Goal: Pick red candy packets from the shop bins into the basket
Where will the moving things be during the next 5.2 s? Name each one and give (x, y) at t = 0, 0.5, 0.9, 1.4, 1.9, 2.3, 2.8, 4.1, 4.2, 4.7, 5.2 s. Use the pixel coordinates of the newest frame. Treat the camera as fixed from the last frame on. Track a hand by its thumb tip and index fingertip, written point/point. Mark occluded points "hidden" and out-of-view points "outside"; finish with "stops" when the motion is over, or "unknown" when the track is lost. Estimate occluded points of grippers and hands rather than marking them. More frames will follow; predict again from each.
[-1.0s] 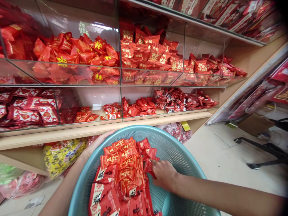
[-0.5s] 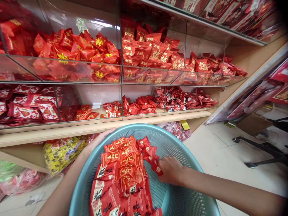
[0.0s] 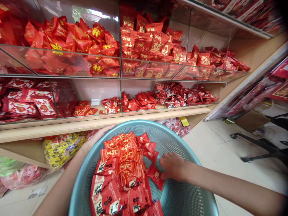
small red candy packet: (156, 176) (154, 176) (155, 171) (157, 153) (153, 150) (152, 148) (153, 148) hidden hidden hidden hidden
small red candy packet: hidden hidden hidden hidden hidden hidden hidden hidden (145, 101) (147, 99) (126, 139)
right hand: (163, 176)/(163, 168) (156, 181)/(158, 177) (161, 180)/(160, 172) (161, 157)/(160, 155) (159, 155)/(156, 151) (158, 151)/(157, 147) (160, 154)/(156, 148) (140, 103)/(144, 101) (141, 101)/(143, 101) (151, 100)/(149, 102) (145, 143)/(132, 138)

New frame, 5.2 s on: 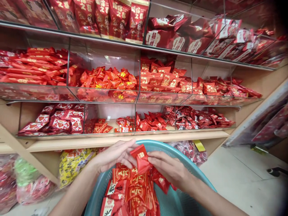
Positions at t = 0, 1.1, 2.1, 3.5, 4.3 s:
small red candy packet: (141, 158) (150, 151) (167, 172) hidden hidden
left hand: (134, 141)/(138, 146) (145, 140)/(141, 146) (155, 160)/(156, 153) (145, 149)/(143, 150) (123, 149)/(124, 152)
right hand: (158, 165)/(146, 158) (161, 148)/(158, 147) (173, 172)/(176, 171) (157, 163)/(165, 156) (153, 117)/(153, 119)

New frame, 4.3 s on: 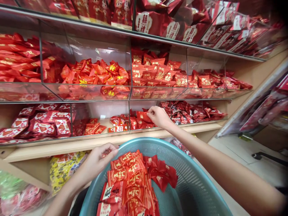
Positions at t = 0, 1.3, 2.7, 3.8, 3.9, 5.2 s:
small red candy packet: (146, 116) (163, 153) (162, 160) hidden hidden hidden
small red candy packet: hidden hidden (152, 121) (142, 162) (142, 162) (170, 200)
left hand: (118, 151)/(119, 154) (143, 152)/(139, 131) (89, 158)/(103, 157) (136, 153)/(135, 158) (136, 152)/(133, 157) (113, 153)/(112, 155)
right hand: (149, 114)/(149, 116) (165, 161)/(165, 155) (156, 124)/(155, 127) (153, 159)/(157, 163) (153, 155)/(155, 158) (170, 200)/(168, 197)

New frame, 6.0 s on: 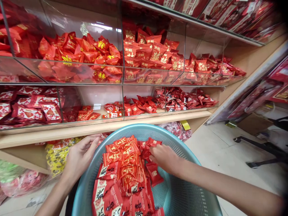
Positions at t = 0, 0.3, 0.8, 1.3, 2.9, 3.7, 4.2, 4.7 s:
small red candy packet: (154, 175) (150, 170) (152, 171) (151, 169) hidden hidden hidden hidden
small red candy packet: hidden hidden hidden hidden (150, 108) (129, 141) (118, 138) (126, 138)
left hand: (101, 142)/(101, 141) (97, 144)/(98, 143) (96, 146)/(97, 145) (94, 148)/(95, 147) (90, 143)/(94, 140) (123, 138)/(122, 144) (112, 135)/(111, 142) (118, 139)/(117, 145)
right hand: (152, 158)/(152, 157) (152, 180)/(155, 175) (156, 180)/(156, 173) (155, 176)/(156, 171) (150, 114)/(152, 110) (137, 143)/(137, 145) (142, 137)/(141, 139) (139, 137)/(139, 143)

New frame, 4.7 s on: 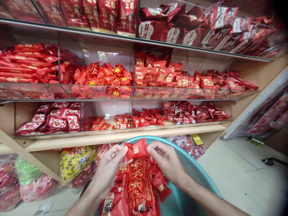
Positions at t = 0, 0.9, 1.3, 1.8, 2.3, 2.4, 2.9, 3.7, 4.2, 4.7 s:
small red candy packet: (136, 149) (144, 167) (151, 148) (155, 164) (181, 200) (179, 196) (174, 188) (177, 194) stops
left hand: (128, 149)/(127, 156) (127, 184)/(144, 178) (140, 155)/(145, 152) (147, 153)/(148, 155) (126, 151)/(128, 147) (126, 152)/(127, 147) (126, 154)/(128, 149) (100, 153)/(102, 149) (90, 164)/(91, 162) (91, 167)/(91, 164)
right hand: (148, 149)/(147, 155) (152, 161)/(145, 156) (154, 160)/(155, 137) (154, 171)/(151, 156) (187, 213)/(184, 198) (185, 205)/(182, 193) (176, 197)/(178, 189) (173, 166)/(184, 175) (157, 121)/(161, 116) (157, 126)/(160, 120)

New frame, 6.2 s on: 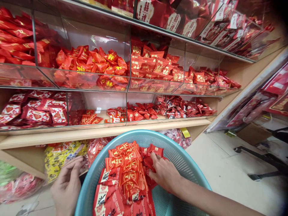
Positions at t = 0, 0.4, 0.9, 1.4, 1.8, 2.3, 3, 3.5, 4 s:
small red candy packet: (151, 163) (147, 158) (149, 163) (149, 163) (149, 163) hidden hidden hidden hidden
small red candy packet: hidden hidden hidden (142, 110) (151, 113) (141, 151) (149, 142) (154, 140) (147, 146)
left hand: (81, 163)/(82, 161) (81, 163)/(82, 162) (81, 163)/(82, 161) (80, 164)/(82, 161) (84, 154)/(87, 151) (133, 150)/(135, 166) (143, 142)/(143, 155) (129, 138)/(129, 145) (96, 149)/(97, 149)
right hand: (152, 169)/(151, 157) (147, 164)/(147, 154) (150, 132)/(150, 134) (145, 112)/(144, 113) (156, 118)/(155, 120) (159, 161)/(151, 158) (161, 163)/(158, 149) (156, 147)/(152, 133) (148, 151)/(145, 144)

